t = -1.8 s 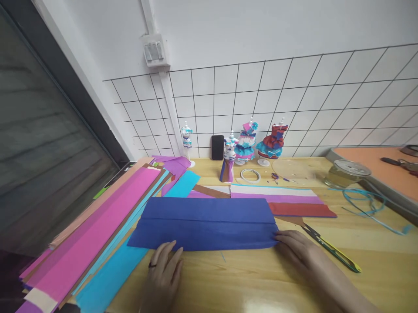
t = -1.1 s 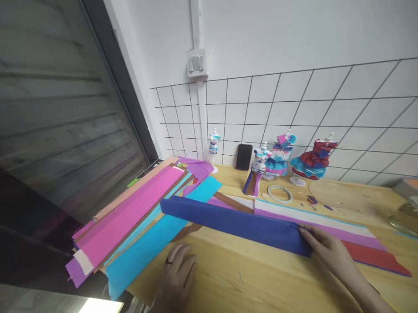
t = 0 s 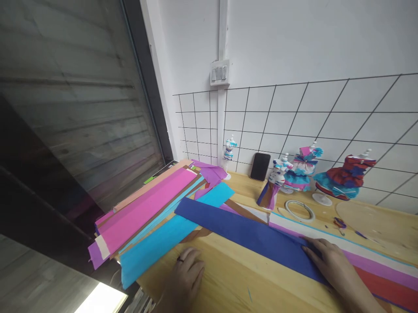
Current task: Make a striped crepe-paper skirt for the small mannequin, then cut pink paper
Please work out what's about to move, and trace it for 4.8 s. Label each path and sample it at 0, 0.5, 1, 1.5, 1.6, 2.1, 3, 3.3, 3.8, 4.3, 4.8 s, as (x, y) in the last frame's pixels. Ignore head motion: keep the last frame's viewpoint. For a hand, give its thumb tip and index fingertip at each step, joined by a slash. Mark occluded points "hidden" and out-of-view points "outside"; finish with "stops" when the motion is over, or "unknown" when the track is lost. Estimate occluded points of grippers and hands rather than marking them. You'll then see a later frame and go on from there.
pink crepe paper sheet: (150, 205) (150, 205) (150, 205) (153, 200) (152, 198) (153, 203) (163, 199) (165, 217) (165, 218) (163, 223) (163, 223)
cream crepe paper sheet: (103, 247) (103, 247) (103, 247) (103, 247) (103, 247) (103, 247) (103, 247) (103, 247) (103, 247) (103, 247) (152, 204)
left hand: (198, 269)/(205, 268) (193, 263)/(200, 260) (142, 226)/(140, 220) (135, 223)/(138, 222) (133, 220)/(135, 220) (125, 215)/(120, 208) (132, 228)/(136, 224) (141, 250)/(144, 250) (146, 253)/(146, 261) (141, 226)/(138, 216) (136, 220)/(137, 221)

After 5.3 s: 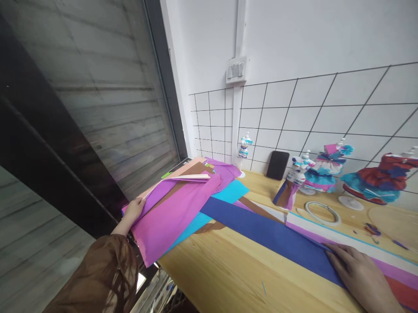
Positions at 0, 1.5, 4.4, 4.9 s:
dark blue crepe paper sheet: (255, 227) (255, 227) hidden (184, 202)
pink crepe paper sheet: (178, 215) (182, 197) outside outside
cream crepe paper sheet: (178, 178) (186, 204) stops
left hand: (146, 198)/(146, 204) (179, 193)/(181, 195) unknown
right hand: (328, 257)/(324, 247) (327, 254)/(323, 246) outside outside

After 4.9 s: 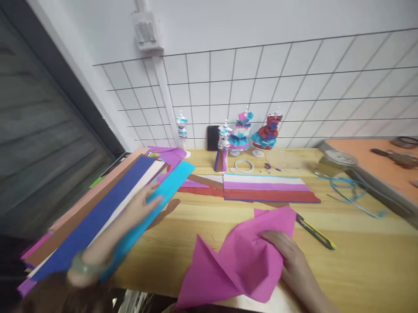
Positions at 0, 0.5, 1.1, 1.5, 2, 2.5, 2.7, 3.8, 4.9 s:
pink crepe paper sheet: (242, 259) (214, 245) (194, 233) (198, 234) (198, 232) (215, 233) (233, 243) (212, 242) (208, 228)
right hand: (270, 249)/(261, 237) (284, 230)/(271, 216) (276, 226)/(271, 215) (259, 237)/(253, 231) (251, 238)/(245, 230) (282, 233)/(272, 229) (295, 220)/(285, 211) (291, 262)/(283, 260) (276, 227)/(273, 225)

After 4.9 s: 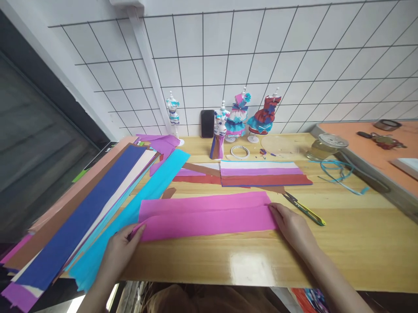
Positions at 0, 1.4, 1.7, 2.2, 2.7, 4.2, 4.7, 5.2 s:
left hand: (145, 226)/(146, 222) (144, 226)/(137, 213) (144, 226)/(140, 214) (142, 232)/(144, 221) unknown
right hand: (272, 210)/(269, 208) (276, 211)/(278, 208) (264, 221)/(261, 209) (225, 246)/(230, 223) (252, 243)/(272, 228) (220, 258)/(220, 230) (260, 246)/(279, 228) (240, 243)/(252, 221)

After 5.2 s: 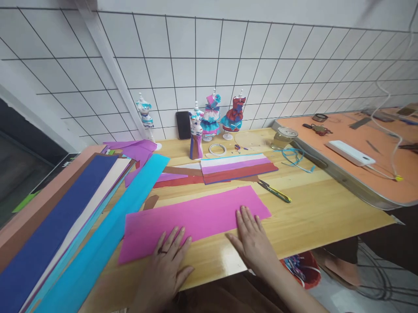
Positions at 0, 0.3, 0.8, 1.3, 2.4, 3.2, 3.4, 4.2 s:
yellow and black utility knife: (275, 191) (275, 191) (275, 191) (275, 191) (272, 189) (289, 213) stops
left hand: (189, 264)/(193, 238) (174, 266)/(178, 239) (144, 265)/(142, 239) (151, 248)/(150, 231) (180, 235)/(181, 219) (252, 214)/(241, 202) (252, 215)/(242, 204) (245, 208)/(241, 206)
right hand: (228, 236)/(236, 212) (250, 230)/(263, 211) (254, 233)/(256, 213) (258, 208)/(253, 200) (274, 195)/(270, 188) (288, 211)/(284, 209) (285, 213)/(282, 211) (286, 214)/(281, 212)

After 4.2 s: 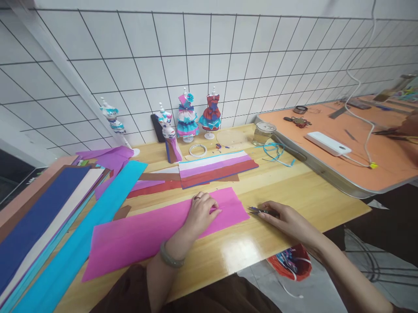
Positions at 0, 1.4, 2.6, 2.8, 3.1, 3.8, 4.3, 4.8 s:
yellow and black utility knife: (265, 213) (262, 217) (261, 217) (261, 218) (261, 218) (258, 218) (255, 219) (253, 221)
left hand: (221, 212)/(217, 210) (222, 211)/(221, 198) stops
right hand: (262, 215)/(258, 212) (256, 225)/(252, 218) (255, 225)/(251, 222) (255, 224)/(252, 222) (256, 226)/(251, 221) (252, 226)/(250, 224) (250, 227)/(246, 224) (248, 228)/(243, 224)

